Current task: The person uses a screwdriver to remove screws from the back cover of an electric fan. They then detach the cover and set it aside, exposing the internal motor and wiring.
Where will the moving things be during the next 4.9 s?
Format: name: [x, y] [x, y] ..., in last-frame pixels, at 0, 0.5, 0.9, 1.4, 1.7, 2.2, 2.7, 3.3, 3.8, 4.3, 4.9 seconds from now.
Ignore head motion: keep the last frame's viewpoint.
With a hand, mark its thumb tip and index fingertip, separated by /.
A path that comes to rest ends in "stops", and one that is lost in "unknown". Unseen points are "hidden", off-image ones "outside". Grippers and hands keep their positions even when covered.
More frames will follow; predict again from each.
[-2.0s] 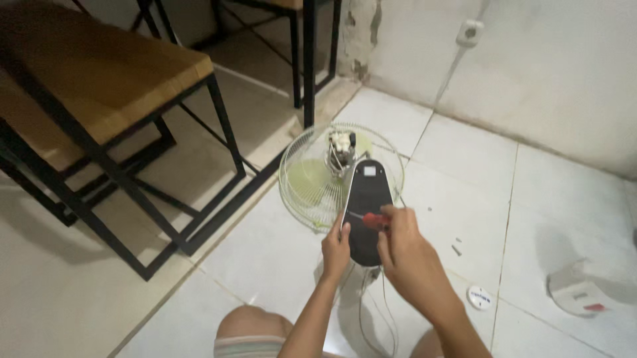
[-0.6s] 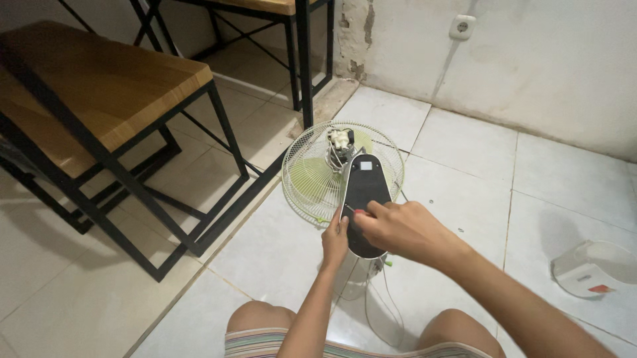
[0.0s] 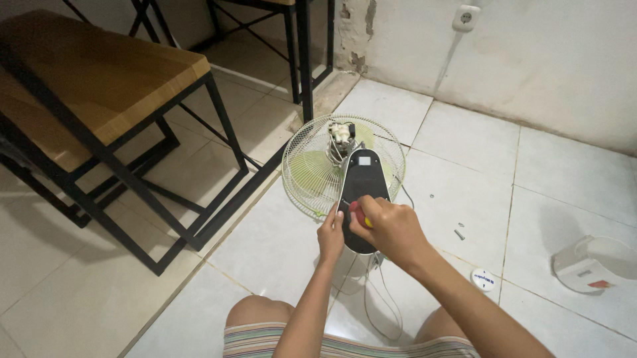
green and white electric fan with black base plate: [352, 179] [353, 178] [353, 176] [358, 174] [358, 172] [359, 168] [360, 165] [358, 170] [353, 173] stops
red-handled screwdriver: [356, 209] [385, 197] [441, 202] [421, 238] [421, 217] stops
small silver screw: [343, 201] [346, 197] [345, 196] [347, 194] [345, 193] [344, 189] [346, 188] [343, 187] stops
small silver screw: hidden hidden hidden [460, 219] [460, 219] hidden hidden hidden [389, 223] [384, 226] [383, 224]
left hand: [340, 213]/[337, 202] [342, 211]/[338, 198] [341, 210]/[339, 203] [369, 223]/[354, 207] [367, 222]/[353, 208] [366, 214]/[355, 203] [367, 210]/[356, 201] [363, 212]/[355, 203] [356, 213]/[348, 205] [369, 231]/[362, 219] [365, 230]/[363, 223]
right hand: [352, 219]/[360, 210] [389, 207]/[402, 199] [448, 219]/[457, 210] [412, 269]/[422, 253] [438, 248]/[442, 243] [455, 228]/[452, 222] [448, 227]/[450, 226] [415, 247]/[411, 244] [392, 230]/[392, 224] [387, 228]/[387, 223] [386, 228]/[384, 220]

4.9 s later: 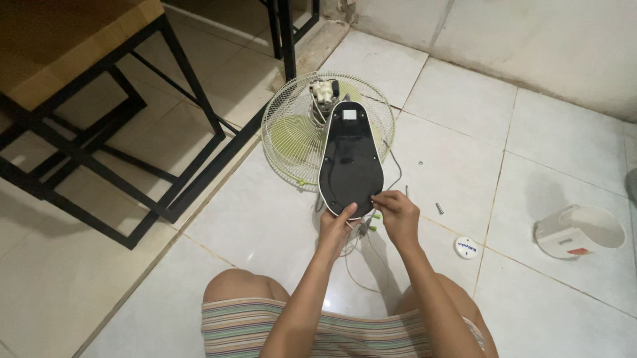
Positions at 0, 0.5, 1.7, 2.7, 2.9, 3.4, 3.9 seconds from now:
red-handled screwdriver: [407, 191] [407, 191] [409, 213] [437, 228] [425, 230] [404, 231] [403, 229]
small silver screw: [372, 200] [370, 199] [368, 200] [361, 198] [362, 199] [355, 205] [356, 204]
left hand: [353, 205]/[351, 197] [350, 204]/[350, 198] [349, 204]/[346, 198] [339, 199]/[332, 190] [340, 198]/[332, 191] [340, 197]/[336, 191] [340, 197]/[337, 191]
right hand: [375, 203]/[373, 195] [374, 205]/[373, 195] [405, 213]/[414, 205] [472, 240]/[480, 228] [440, 247]/[464, 234] [416, 245]/[435, 238] [414, 242]/[432, 236]

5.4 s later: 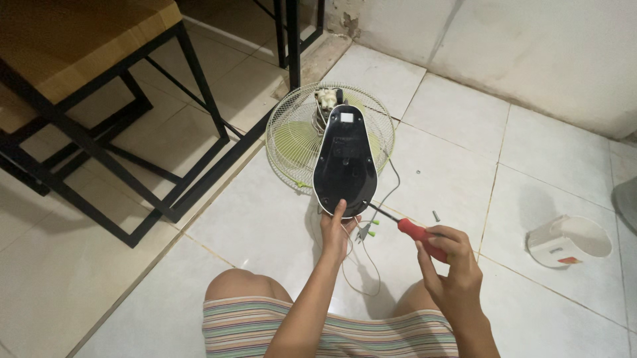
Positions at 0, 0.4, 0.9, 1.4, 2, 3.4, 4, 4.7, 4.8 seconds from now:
red-handled screwdriver: [409, 228] [407, 228] [404, 225] [408, 217] [405, 221] [397, 225] [395, 220] [402, 227] [399, 224]
right hand: [418, 242]/[436, 237] [417, 243]/[432, 236] [411, 240]/[424, 231] [418, 213]/[438, 210] [431, 225]/[433, 212] [417, 245]/[422, 225] [413, 230]/[416, 214] [426, 225]/[425, 210] [420, 231]/[425, 210]

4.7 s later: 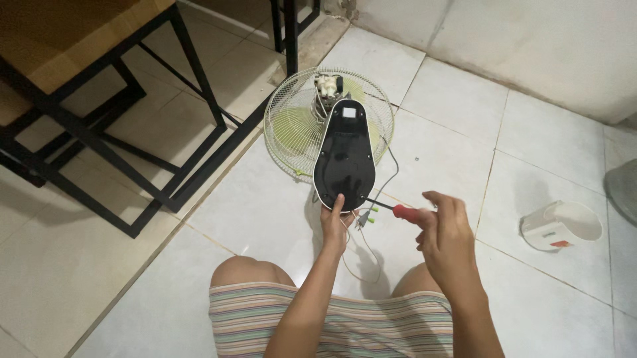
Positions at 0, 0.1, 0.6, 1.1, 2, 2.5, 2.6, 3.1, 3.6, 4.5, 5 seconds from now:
left hand: [342, 196]/[337, 190] [342, 195]/[337, 189] [339, 194]/[330, 187] stops
right hand: [428, 209]/[428, 195] [423, 215]/[427, 195] [423, 212]/[432, 191] [412, 210]/[427, 201] [419, 210]/[423, 192] [420, 212]/[429, 197] [423, 212]/[434, 202] [427, 210]/[429, 201] [431, 206]/[442, 203] [415, 214]/[426, 188] [421, 211]/[421, 187]

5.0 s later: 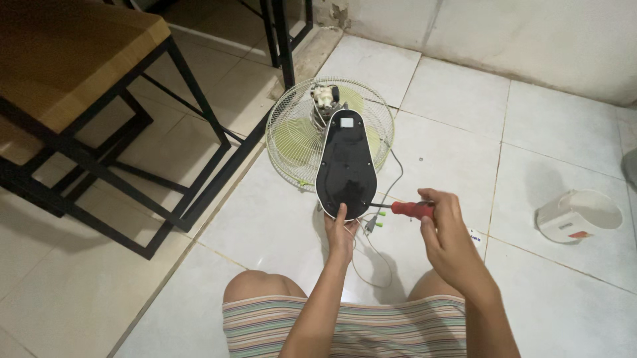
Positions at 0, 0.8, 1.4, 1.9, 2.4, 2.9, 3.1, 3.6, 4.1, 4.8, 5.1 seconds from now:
red-handled screwdriver: [401, 208] [398, 216] [403, 211] [396, 212] [402, 211] [391, 212] [392, 211] [391, 219] [392, 218] [452, 205] [443, 213]
right hand: [422, 214]/[421, 190] [413, 214]/[425, 213] [428, 209]/[433, 204] [415, 227]/[415, 211] [417, 208]/[426, 202] [412, 232]/[398, 212] [402, 224]/[407, 214] [396, 231]/[412, 226] [397, 224]/[410, 219] [478, 216]/[488, 208] [451, 226]/[461, 220]

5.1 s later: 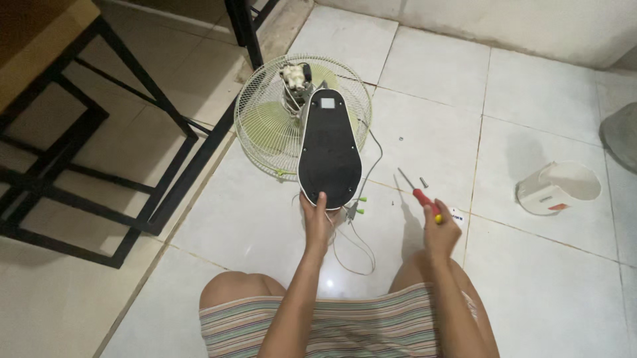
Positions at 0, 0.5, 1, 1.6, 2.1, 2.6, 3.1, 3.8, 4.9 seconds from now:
red-handled screwdriver: [420, 196] [409, 197] [400, 202] [400, 202] [400, 202] [400, 202] [400, 202] [400, 202] [406, 203]
small silver screw: [393, 203] [393, 203] [374, 200] [339, 194] [320, 198] [320, 197] [319, 198] [318, 196] hidden
left hand: [322, 193]/[307, 183] [325, 193]/[303, 178] [321, 196]/[296, 174] [327, 204]/[299, 175] [330, 207]/[306, 176] [331, 208]/[304, 176] [333, 207]/[304, 176] [326, 205]/[302, 175] [317, 195]/[299, 175]
right hand: [429, 208]/[439, 201] [409, 212]/[415, 205] [390, 204]/[387, 203] [340, 200]/[347, 188] [323, 197]/[327, 189] [327, 195]/[330, 190] [328, 200]/[323, 195] [324, 197]/[319, 184] [399, 225]/[412, 221]

